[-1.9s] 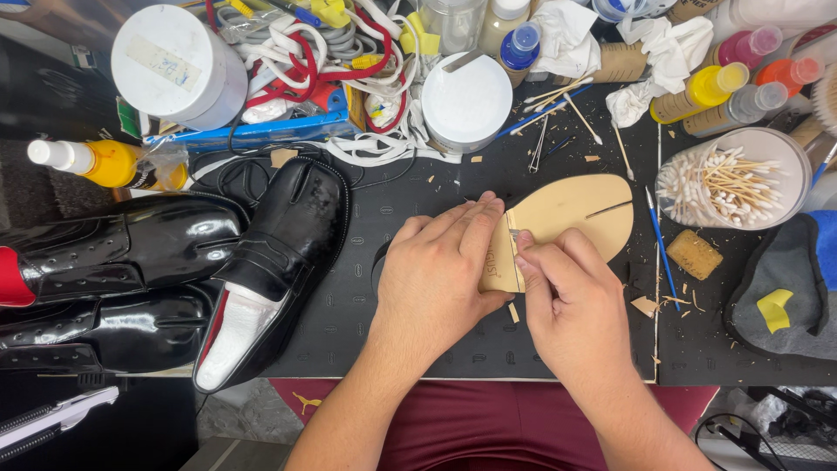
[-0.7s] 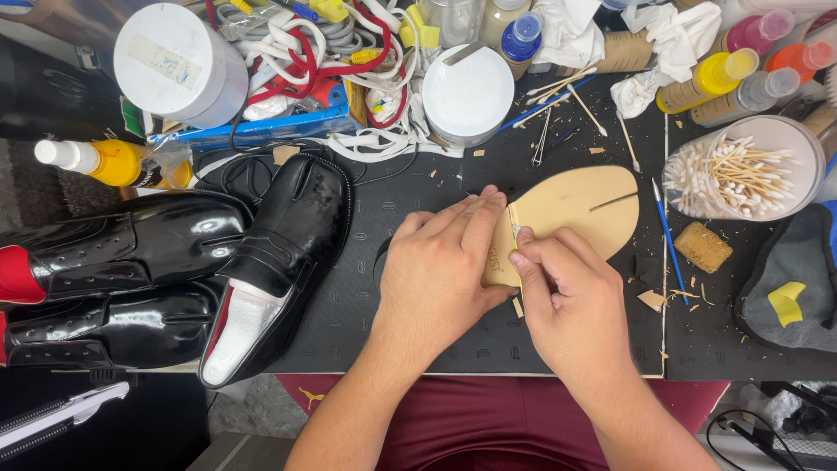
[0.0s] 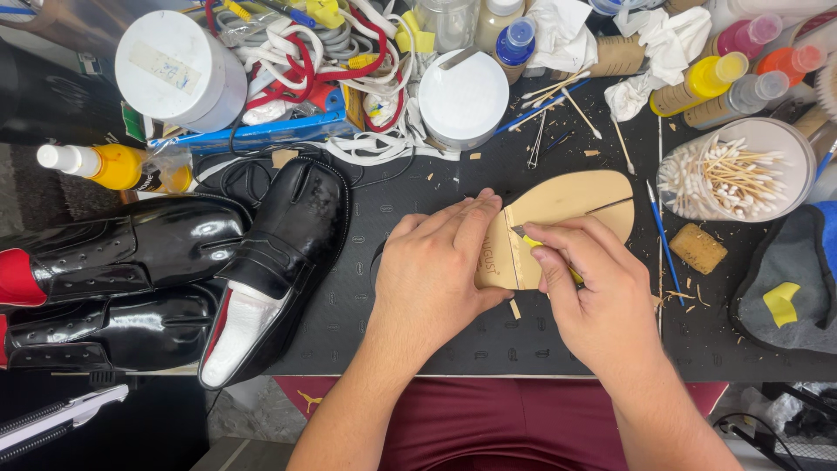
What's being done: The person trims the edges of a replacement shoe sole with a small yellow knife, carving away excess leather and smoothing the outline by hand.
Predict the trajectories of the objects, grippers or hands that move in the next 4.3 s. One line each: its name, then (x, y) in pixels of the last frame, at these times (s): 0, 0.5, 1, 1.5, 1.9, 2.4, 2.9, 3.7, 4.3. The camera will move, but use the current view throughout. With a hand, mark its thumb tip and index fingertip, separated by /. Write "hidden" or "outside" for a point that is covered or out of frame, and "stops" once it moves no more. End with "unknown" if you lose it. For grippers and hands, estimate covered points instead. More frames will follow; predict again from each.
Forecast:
shoe with tan split-toe sole: (539, 212) (542, 216) (540, 214) (527, 214) (530, 216) (533, 252) (528, 275) (540, 288) (546, 283)
small yellow utility knife: (538, 245) (531, 245) (532, 235) (584, 241) (630, 247) (694, 255) hidden hidden hidden
left hand: (504, 296)/(494, 197) (508, 300)/(499, 200) (505, 301)/(501, 198) (504, 300)/(498, 200) (504, 301)/(499, 199) (483, 314)/(490, 200) (467, 350)/(482, 230) (485, 361)/(489, 243) (494, 359)/(498, 238)
right hand: (540, 252)/(529, 230) (542, 260)/(530, 244) (543, 247)/(539, 231) (545, 256)/(525, 230) (543, 251)/(534, 238) (650, 241)/(662, 244) (605, 248)/(633, 237) (604, 231)/(625, 218) (591, 226)/(609, 206)

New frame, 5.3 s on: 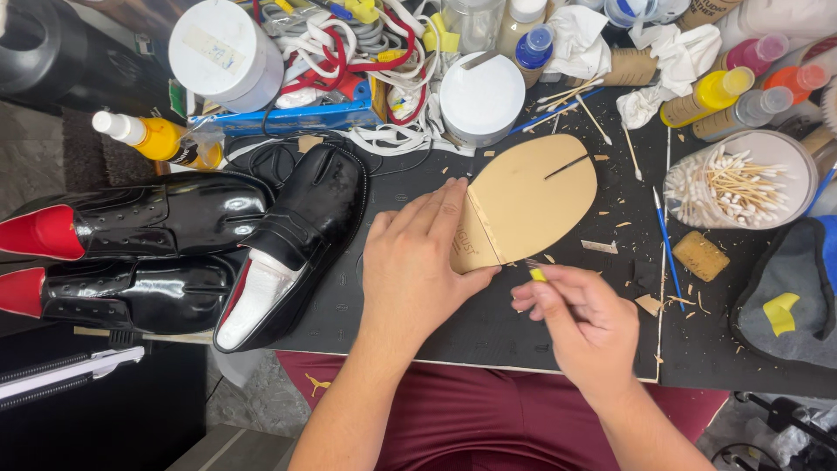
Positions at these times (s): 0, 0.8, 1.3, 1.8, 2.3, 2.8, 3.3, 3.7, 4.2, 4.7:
small yellow utility knife: (539, 276) (519, 276) (513, 270) (518, 277) (512, 273) (519, 277) (513, 271) stops
right hand: (541, 289)/(540, 270) (519, 287)/(516, 291) (512, 278)/(507, 279) (521, 286)/(516, 283) (513, 286)/(512, 287) (520, 287)/(519, 286) (516, 282)/(508, 284) stops

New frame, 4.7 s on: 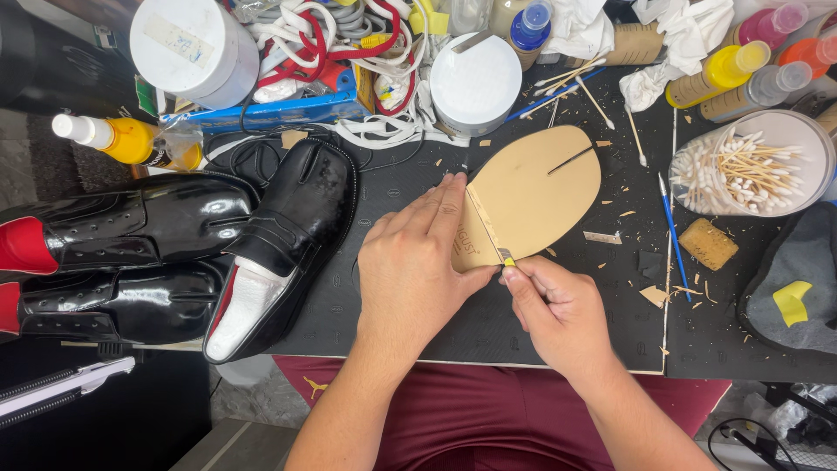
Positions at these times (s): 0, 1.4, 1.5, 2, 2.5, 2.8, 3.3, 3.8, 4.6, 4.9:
small yellow utility knife: (510, 264) (511, 269) (511, 268) (511, 269) (524, 272) (538, 278) (529, 253) (502, 249) stops
left hand: (487, 269)/(454, 172) (487, 270)/(456, 173) (488, 270)/(455, 172) (486, 270)/(458, 172) (488, 273)/(458, 173) (483, 279)/(463, 178) (482, 295)/(472, 187) stops
right hand: (511, 275)/(500, 279) (513, 281)/(505, 290) (512, 279)/(502, 289) (517, 280)/(502, 290) (526, 282)/(511, 285) (540, 291)/(541, 272) (532, 262)/(525, 240) (505, 263)/(499, 242) (499, 263)/(502, 256) (502, 272)/(502, 254)

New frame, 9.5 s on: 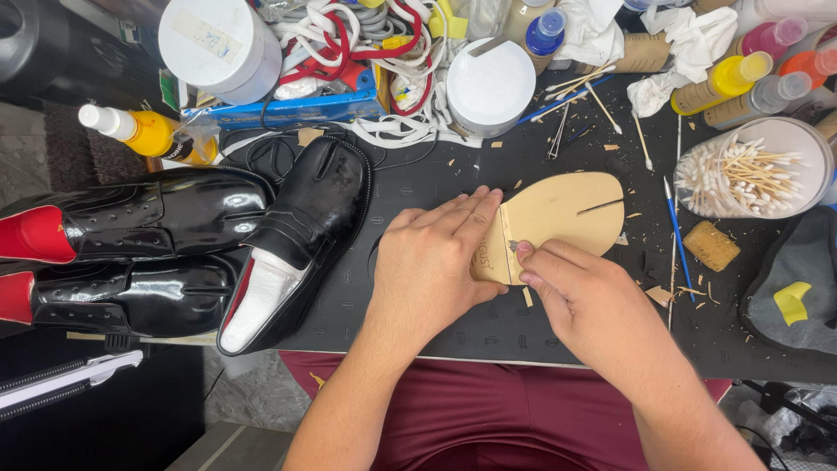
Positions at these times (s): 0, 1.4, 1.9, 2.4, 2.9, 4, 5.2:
small yellow utility knife: (518, 253) (523, 254) (522, 256) (520, 257) (520, 266) (624, 249) (540, 246)
left hand: (492, 293)/(494, 191) (496, 292)/(496, 187) (495, 294)/(495, 189) (496, 294)/(494, 189) (496, 297)/(495, 192) (502, 255)/(523, 218) (501, 294)/(510, 181)
right hand: (525, 282)/(518, 251) (529, 265)/(527, 252) (529, 267)/(526, 255) (527, 268)/(525, 255) (520, 285)/(520, 268) (625, 257)/(641, 231) (554, 260)/(549, 245)

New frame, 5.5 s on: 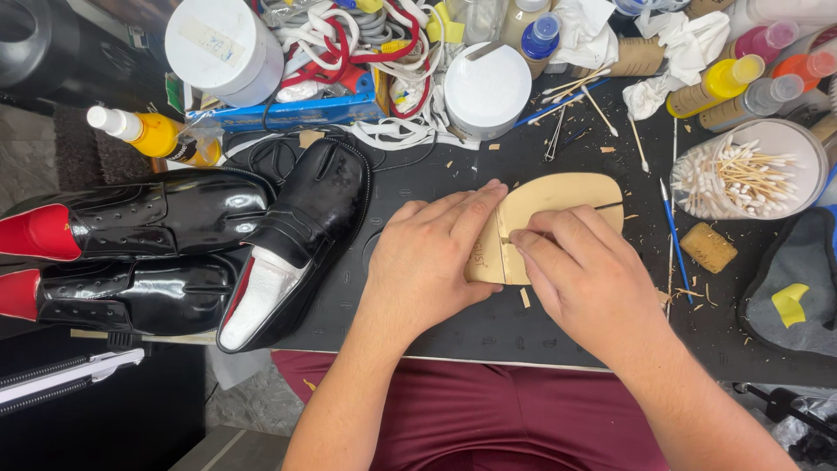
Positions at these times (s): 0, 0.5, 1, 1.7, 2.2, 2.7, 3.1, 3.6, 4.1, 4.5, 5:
shoe with tan split-toe sole: (524, 213) (524, 213) (520, 228) (528, 240) (525, 241) (536, 234) (518, 242) (517, 245) (512, 244) (524, 219) (516, 234)
small yellow utility knife: (515, 242) (531, 245) hidden hidden hidden (673, 221) (525, 192) (515, 196) hidden hidden hidden
left hand: (492, 293)/(500, 182) (493, 291)/(503, 179) (467, 290)/(483, 168) (471, 300)/(492, 179) (476, 301)/(490, 148) (491, 288)/(498, 182) stops
right hand: (531, 260)/(518, 237) (532, 266)/(524, 248) (660, 228)/(667, 226) (615, 216)/(633, 197) (631, 205)/(641, 200) (642, 209)/(653, 196) (535, 221)/(526, 200) (526, 215)/(520, 198) (520, 212)/(522, 197) (528, 257)/(521, 237) (525, 242)/(520, 222)

